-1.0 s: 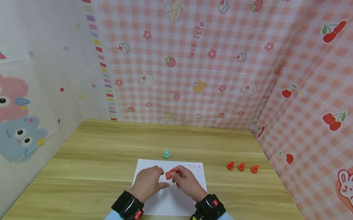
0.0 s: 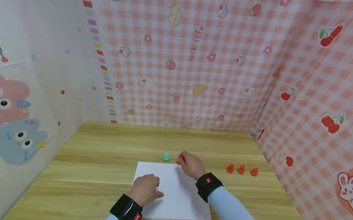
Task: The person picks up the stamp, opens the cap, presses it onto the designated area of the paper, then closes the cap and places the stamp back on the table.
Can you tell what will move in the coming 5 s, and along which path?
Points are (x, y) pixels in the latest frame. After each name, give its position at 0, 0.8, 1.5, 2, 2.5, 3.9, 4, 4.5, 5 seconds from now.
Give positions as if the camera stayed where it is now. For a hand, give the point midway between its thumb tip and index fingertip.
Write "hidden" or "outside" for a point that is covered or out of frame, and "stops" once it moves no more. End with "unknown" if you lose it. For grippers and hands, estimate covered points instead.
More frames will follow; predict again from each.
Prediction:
right hand: (178, 156) (175, 154) (174, 154) (184, 151) (203, 149) (254, 162) (253, 163) (251, 168) (250, 169)

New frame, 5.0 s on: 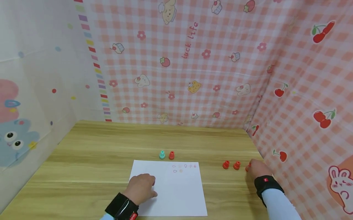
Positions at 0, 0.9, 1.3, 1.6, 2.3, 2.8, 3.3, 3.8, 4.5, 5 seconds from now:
small red stamp: (248, 166) (230, 147) (214, 149) (201, 154) (178, 169) (169, 177) (167, 180) (168, 179) (170, 179) (185, 165)
red stamp cap: hidden hidden hidden hidden (174, 169) (166, 178) (163, 181) (164, 180) (164, 180) (161, 182)
left hand: (155, 189) (157, 189) (157, 189) (159, 187) (161, 182) (164, 179) (164, 182) (166, 182) (165, 182) (163, 183)
right hand: (245, 165) (227, 146) (211, 147) (199, 152) (177, 166) (168, 174) (165, 176) (166, 176) (169, 175) (183, 162)

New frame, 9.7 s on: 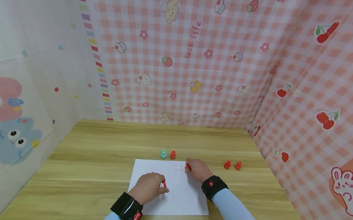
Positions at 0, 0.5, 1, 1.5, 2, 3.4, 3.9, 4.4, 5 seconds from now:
small red stamp: (188, 167) (188, 166) (193, 161) (195, 160) (180, 171) (170, 177) (170, 176) (169, 176) (176, 169)
red stamp cap: (164, 183) (164, 184) (164, 184) (164, 182) (165, 180) (165, 178) (166, 177) (165, 177) (173, 170)
left hand: (165, 186) (165, 186) (165, 186) (165, 184) (165, 183) (167, 181) (168, 178) (167, 177) (160, 182)
right hand: (184, 166) (185, 165) (189, 160) (191, 157) (178, 168) (167, 174) (167, 172) (167, 172) (175, 165)

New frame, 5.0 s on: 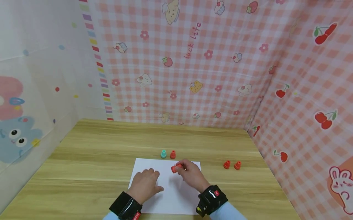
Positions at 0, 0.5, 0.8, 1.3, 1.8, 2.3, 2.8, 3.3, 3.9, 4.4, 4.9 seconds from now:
small red stamp: (176, 168) (184, 161) (186, 158) (186, 156) (183, 155) stops
red stamp cap: (173, 170) (181, 163) hidden hidden hidden hidden hidden hidden hidden hidden hidden
left hand: (160, 182) (157, 185) stops
right hand: (175, 164) (182, 159) (184, 156) (184, 153) (182, 151) (179, 152) (180, 153) (189, 149) (204, 146) (217, 147) (232, 152)

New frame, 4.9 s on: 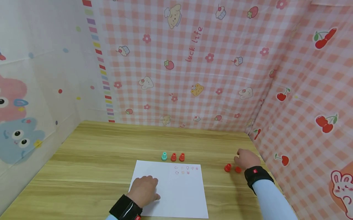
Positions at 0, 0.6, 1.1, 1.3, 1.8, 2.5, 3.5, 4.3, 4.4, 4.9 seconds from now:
small red stamp: (238, 169) (238, 169) (237, 169) (238, 169) (235, 161) (213, 153) (189, 166) (171, 178) (169, 179) (166, 181)
left hand: (157, 189) (157, 190) (157, 190) (157, 190) (157, 190) (158, 190) (160, 188) (164, 183) (164, 182) (162, 185)
right hand: (233, 155) (236, 163) (235, 165) (235, 165) (232, 158) (210, 152) (186, 163) (170, 175) (168, 175) (164, 177)

